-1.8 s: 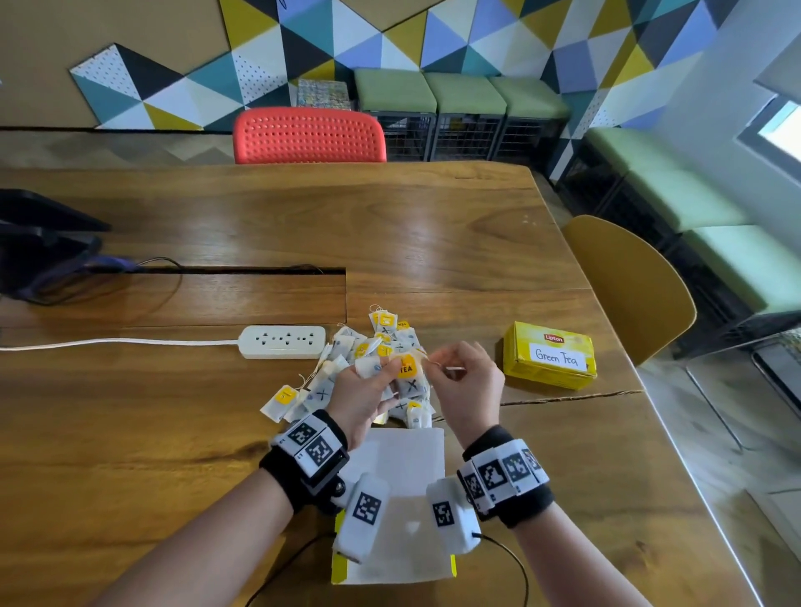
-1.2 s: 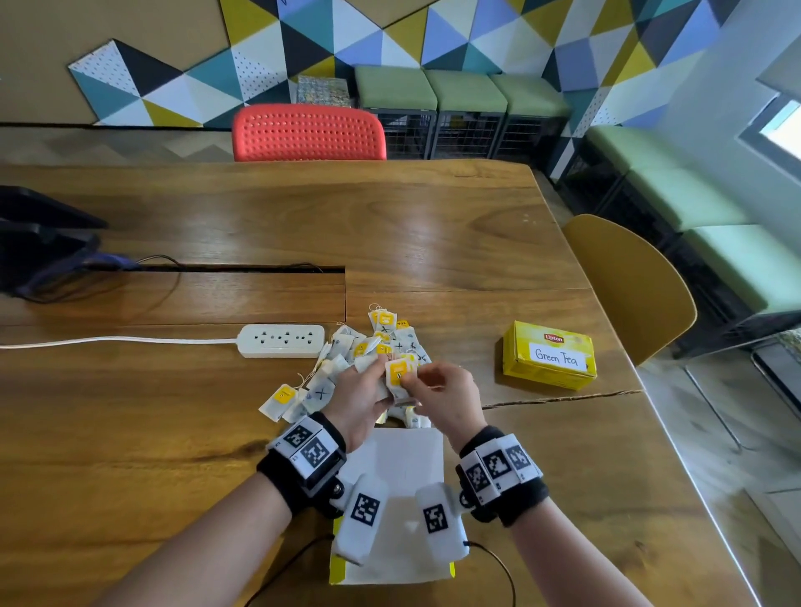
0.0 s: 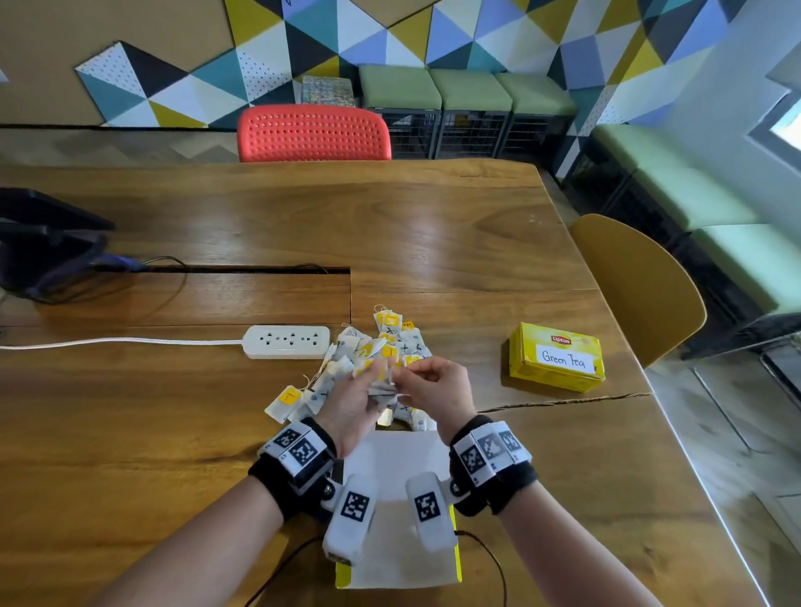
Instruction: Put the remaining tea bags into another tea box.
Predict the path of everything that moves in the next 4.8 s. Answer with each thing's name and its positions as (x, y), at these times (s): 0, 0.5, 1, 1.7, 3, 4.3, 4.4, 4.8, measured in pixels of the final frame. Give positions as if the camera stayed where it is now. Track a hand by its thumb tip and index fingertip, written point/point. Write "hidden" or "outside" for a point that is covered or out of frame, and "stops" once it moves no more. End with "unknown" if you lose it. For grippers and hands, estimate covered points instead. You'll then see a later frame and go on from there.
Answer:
stack of tea bags with yellow tags: (382, 378) (346, 375) (349, 371) (374, 375) (368, 393) (385, 404) (383, 405) (384, 385)
left hand: (381, 360)/(399, 364) (358, 376)/(363, 372) (356, 358)/(368, 347) (381, 339)/(396, 354) (384, 378)/(393, 373) (391, 357)/(410, 382) (399, 373)/(406, 381) (398, 360)/(404, 353)
right hand: (393, 372)/(404, 375) (385, 347)/(397, 352) (409, 347)/(404, 346) (408, 334)/(409, 325) (450, 387)/(423, 379) (398, 403)/(396, 398) (407, 408)/(407, 394) (406, 389)/(414, 372)

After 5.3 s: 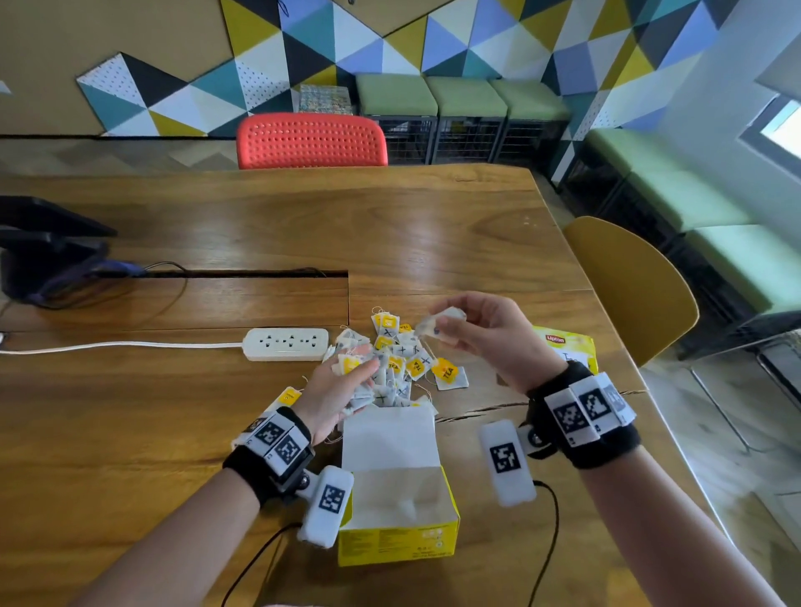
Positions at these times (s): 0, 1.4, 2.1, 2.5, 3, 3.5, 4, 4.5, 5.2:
open yellow tea box with white lid: (397, 491) (397, 491) (397, 491) (397, 491) (397, 491) (397, 491) (397, 503) (418, 511) (419, 508)
stack of tea bags with yellow tags: (357, 372) (398, 374) (390, 381) (386, 400) (385, 403) (394, 420) (423, 511) (438, 531) (414, 530)
single tea bag with yellow tag: (441, 323) (426, 347) (434, 330) (392, 388) hidden hidden hidden hidden hidden
left hand: (379, 358)/(379, 354) (417, 343)/(427, 343) (395, 340)/(407, 353) (382, 339)/(424, 384) (393, 384)/(401, 371) (395, 393)/(395, 361) (385, 487)/(337, 444) (390, 502)/(368, 480) (389, 498)/(358, 460)
right hand: (436, 322)/(430, 315) (427, 358)/(411, 355) (445, 332)/(459, 321) (406, 381)/(407, 381) (426, 382)/(419, 388) (395, 415)/(381, 424) (420, 513)/(413, 507) (443, 524)/(446, 520) (406, 530)/(424, 519)

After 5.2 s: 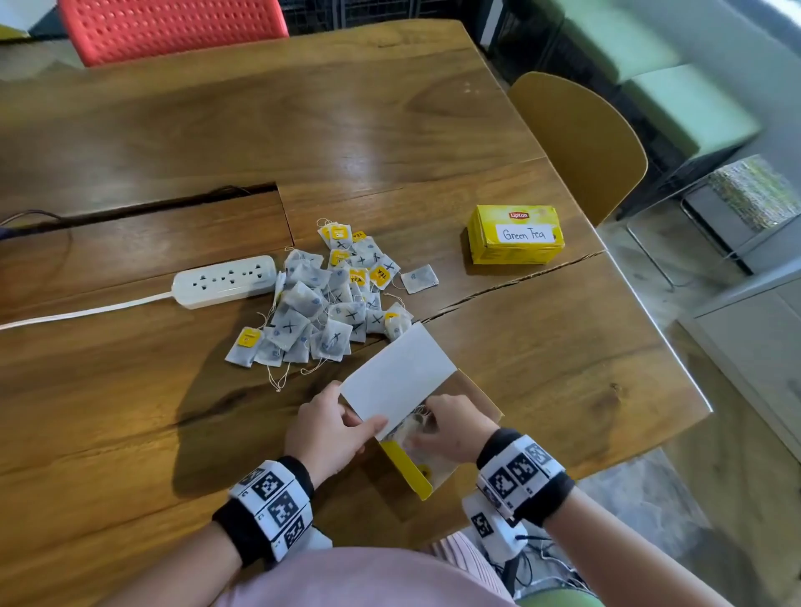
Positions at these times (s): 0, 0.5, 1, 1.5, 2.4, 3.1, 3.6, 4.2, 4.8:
left hand: (384, 410)/(343, 382) (382, 404)/(336, 373) (387, 411)/(342, 383) (389, 407)/(344, 380) (385, 404)/(345, 378) (383, 403)/(334, 372) (388, 407)/(354, 382) (269, 449)/(264, 425) (275, 457)/(268, 427)
right hand: (406, 432)/(421, 418) (402, 441)/(411, 432) (411, 449)/(419, 431) (415, 448)/(427, 416) (431, 413)/(436, 395) (430, 412)/(435, 405) (408, 426)/(414, 419) (387, 267)/(389, 261) (339, 311)/(319, 285)

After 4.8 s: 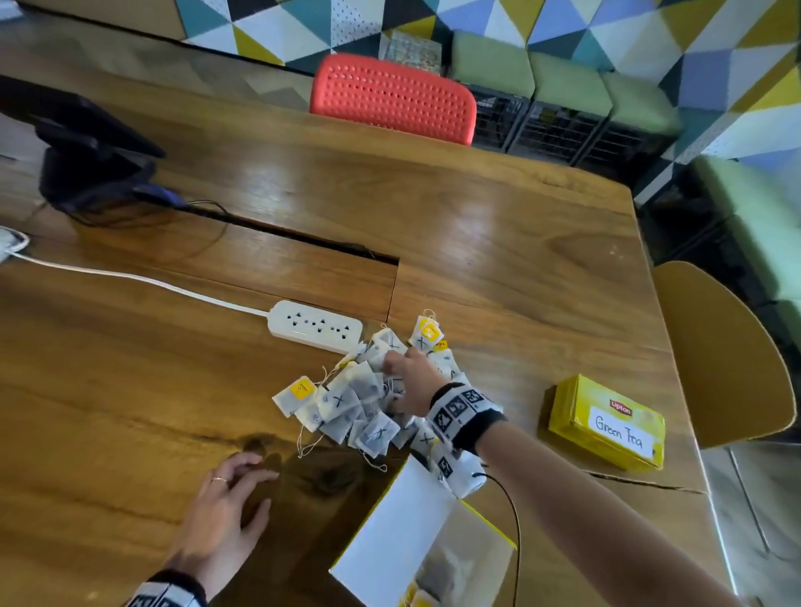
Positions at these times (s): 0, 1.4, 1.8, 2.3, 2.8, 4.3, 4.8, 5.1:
few tea bags with yellow tags: hidden (506, 436) (513, 413) (492, 400) (484, 397) (498, 404) (513, 450) (496, 507)
small bunch of tea bags: hidden (536, 453) (549, 431) (535, 433) (509, 460) stops
left hand: (261, 520)/(272, 487) (493, 435)/(491, 427) (501, 405)/(498, 406) (500, 398)/(502, 400) (496, 397)/(481, 400) (479, 395)/(496, 400) (484, 434)/(490, 423) (442, 465)/(444, 435)
right hand: (394, 406)/(389, 371) (510, 440)/(497, 432) (533, 415)/(519, 404) (520, 416)/(507, 405) (508, 405)/(511, 390) (494, 407)/(496, 394) (501, 442)/(488, 434) (489, 504)/(486, 497)

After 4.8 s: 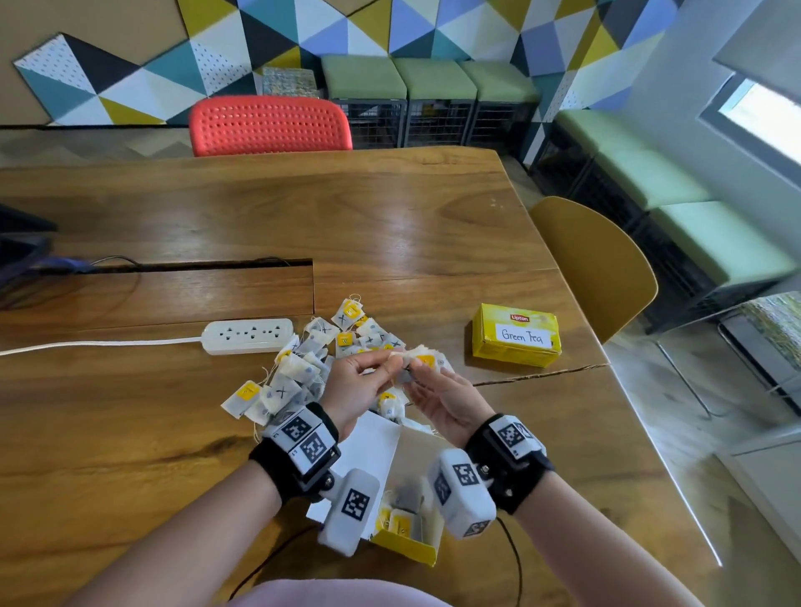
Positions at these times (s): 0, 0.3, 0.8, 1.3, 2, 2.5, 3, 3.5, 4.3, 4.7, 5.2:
open yellow tea box with white lid: (389, 491) (389, 491) (376, 484) (373, 481) (374, 495) stops
few tea bags with yellow tags: (422, 363) (420, 410) (390, 480) (385, 474) (386, 485) stops
small bunch of tea bags: (424, 373) (424, 373) (424, 373) (424, 373) (424, 368) (437, 367) (401, 388) (372, 415) (386, 413) (392, 389) (379, 394)
left hand: (399, 360)/(404, 353) (376, 398)/(372, 375) (355, 440)/(340, 410) (351, 436)/(339, 411) (309, 419)/(316, 418) (273, 452)/(280, 442) (340, 376)/(343, 390) (366, 411)/(363, 390) (377, 437)/(373, 413) (365, 399)/(362, 387) (350, 378)/(355, 375)
right hand: (412, 361)/(405, 362) (417, 411)/(415, 408) (398, 486)/(401, 467) (399, 476)/(402, 478) (432, 361)/(441, 356) (430, 383)/(452, 371) (395, 392)/(397, 380) (362, 436)/(359, 377) (394, 406)/(395, 372) (403, 381)/(402, 369) (385, 391)/(389, 379)

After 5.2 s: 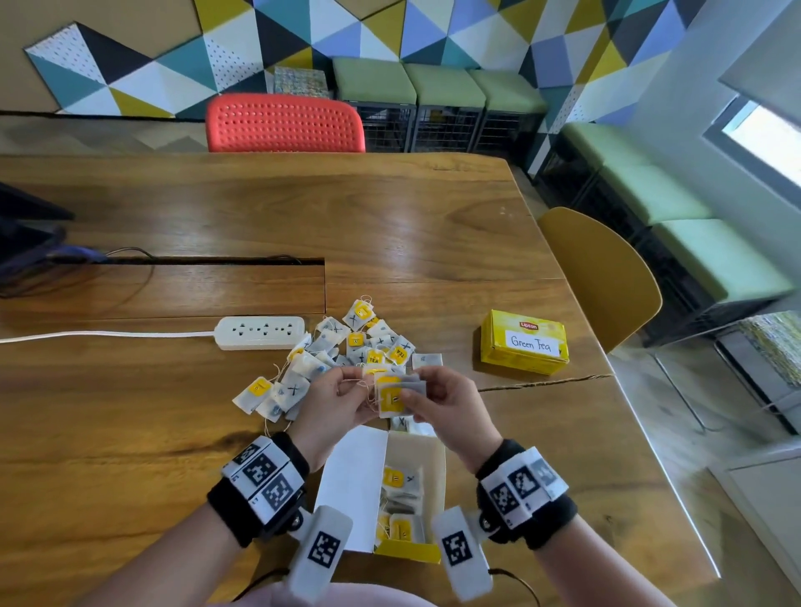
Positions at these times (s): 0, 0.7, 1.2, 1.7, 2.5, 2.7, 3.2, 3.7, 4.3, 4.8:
small bunch of tea bags: (397, 394) (416, 446) (410, 458) (404, 469) stops
handful of tea bags: hidden (311, 366) (311, 366) (311, 366) (334, 363) (345, 348) (368, 342) (400, 373) (392, 356) (397, 348)
single tea bag with yellow tag: hidden hidden hidden hidden hidden hidden hidden (423, 366) (450, 364) (454, 360)
left hand: (368, 377)/(372, 375) (361, 411)/(352, 393) (351, 452)/(347, 429) (350, 425)/(345, 419) (330, 370)/(336, 351) (352, 354)/(344, 341) (388, 314)/(388, 338) (414, 402)/(413, 386) (426, 357)/(425, 361) (429, 362)/(427, 357)
right hand: (402, 392)/(406, 380) (413, 446)/(415, 430) (396, 450)/(406, 451) (425, 443)/(414, 445) (482, 490)/(494, 469) (485, 486)/(495, 470) (468, 412)/(469, 397) (413, 365)/(424, 371) (456, 351)/(458, 355) (456, 360)/(464, 354)

